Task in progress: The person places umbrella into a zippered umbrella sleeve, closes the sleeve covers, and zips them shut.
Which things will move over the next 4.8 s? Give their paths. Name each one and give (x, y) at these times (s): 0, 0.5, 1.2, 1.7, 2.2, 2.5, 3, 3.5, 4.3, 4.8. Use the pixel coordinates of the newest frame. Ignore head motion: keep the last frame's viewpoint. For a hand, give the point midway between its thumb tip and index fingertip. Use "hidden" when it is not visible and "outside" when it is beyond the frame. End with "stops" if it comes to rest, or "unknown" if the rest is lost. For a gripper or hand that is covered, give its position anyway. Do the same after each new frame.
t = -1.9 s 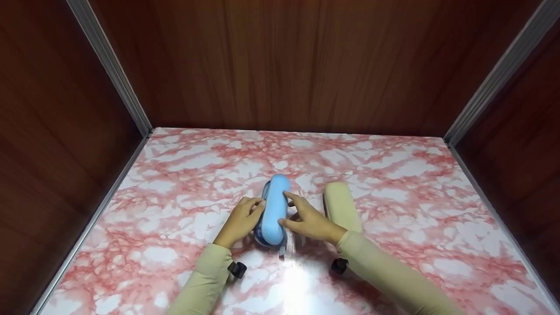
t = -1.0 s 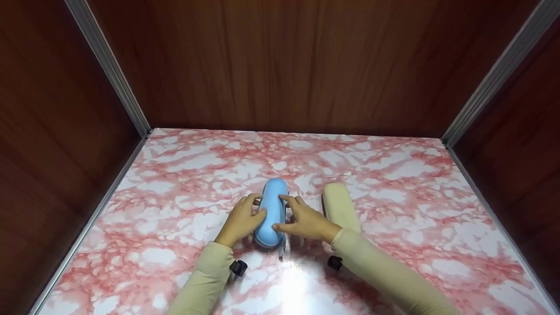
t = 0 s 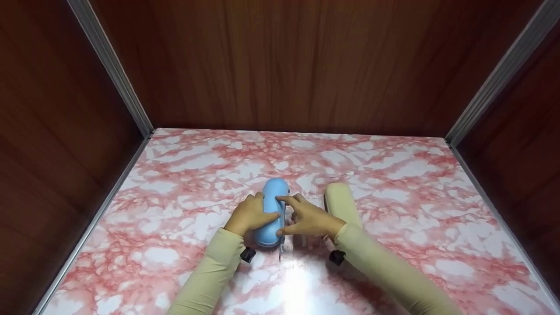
right hand: (281, 210) (292, 194) (291, 186) (294, 187) (294, 181) (291, 178) (290, 177) (288, 174) unknown

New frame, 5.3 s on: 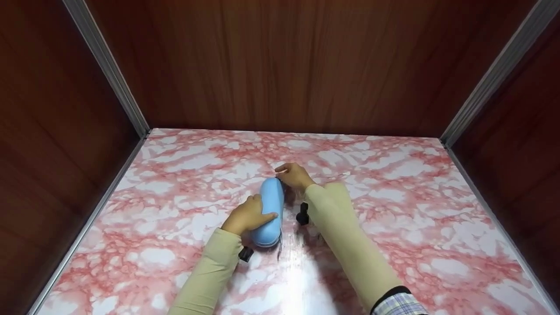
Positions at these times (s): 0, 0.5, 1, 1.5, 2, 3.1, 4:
left hand: (272, 203) (272, 203) (272, 202) (273, 203) (274, 203) (271, 180) (285, 175)
right hand: (280, 170) (284, 170) (285, 181) (284, 189) stops

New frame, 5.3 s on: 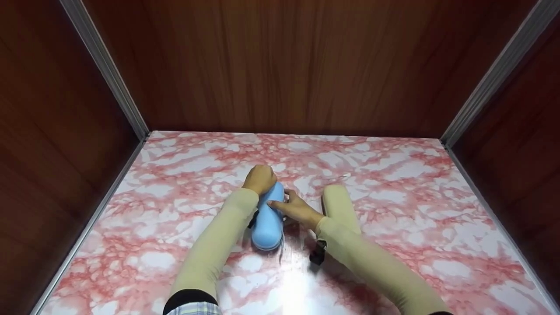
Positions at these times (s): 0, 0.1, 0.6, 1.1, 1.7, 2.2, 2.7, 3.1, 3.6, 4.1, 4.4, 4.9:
left hand: (276, 177) (274, 176) (273, 176) (286, 179) (276, 174) (274, 177) (271, 178) (268, 178) (266, 180) stops

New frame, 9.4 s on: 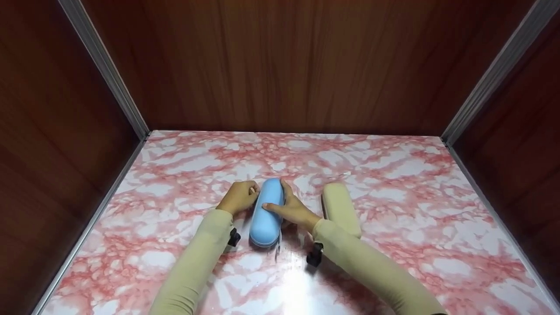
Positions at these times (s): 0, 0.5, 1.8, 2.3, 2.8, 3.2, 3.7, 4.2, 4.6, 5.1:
left hand: (263, 191) (262, 194) (260, 200) (259, 203) (259, 205) (257, 207) (256, 212) (254, 215) (255, 217) (253, 222)

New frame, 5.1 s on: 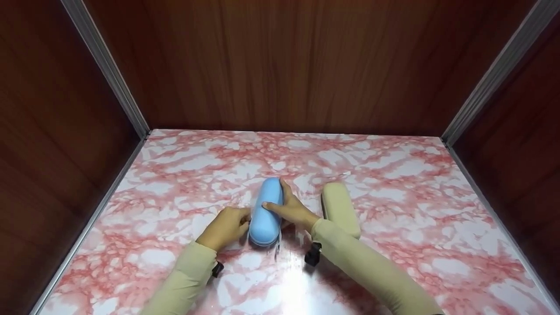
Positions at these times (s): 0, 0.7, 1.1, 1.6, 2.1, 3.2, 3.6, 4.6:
left hand: (253, 221) (250, 227) (250, 228) (250, 231) (250, 234) (254, 243) (258, 239) (266, 203)

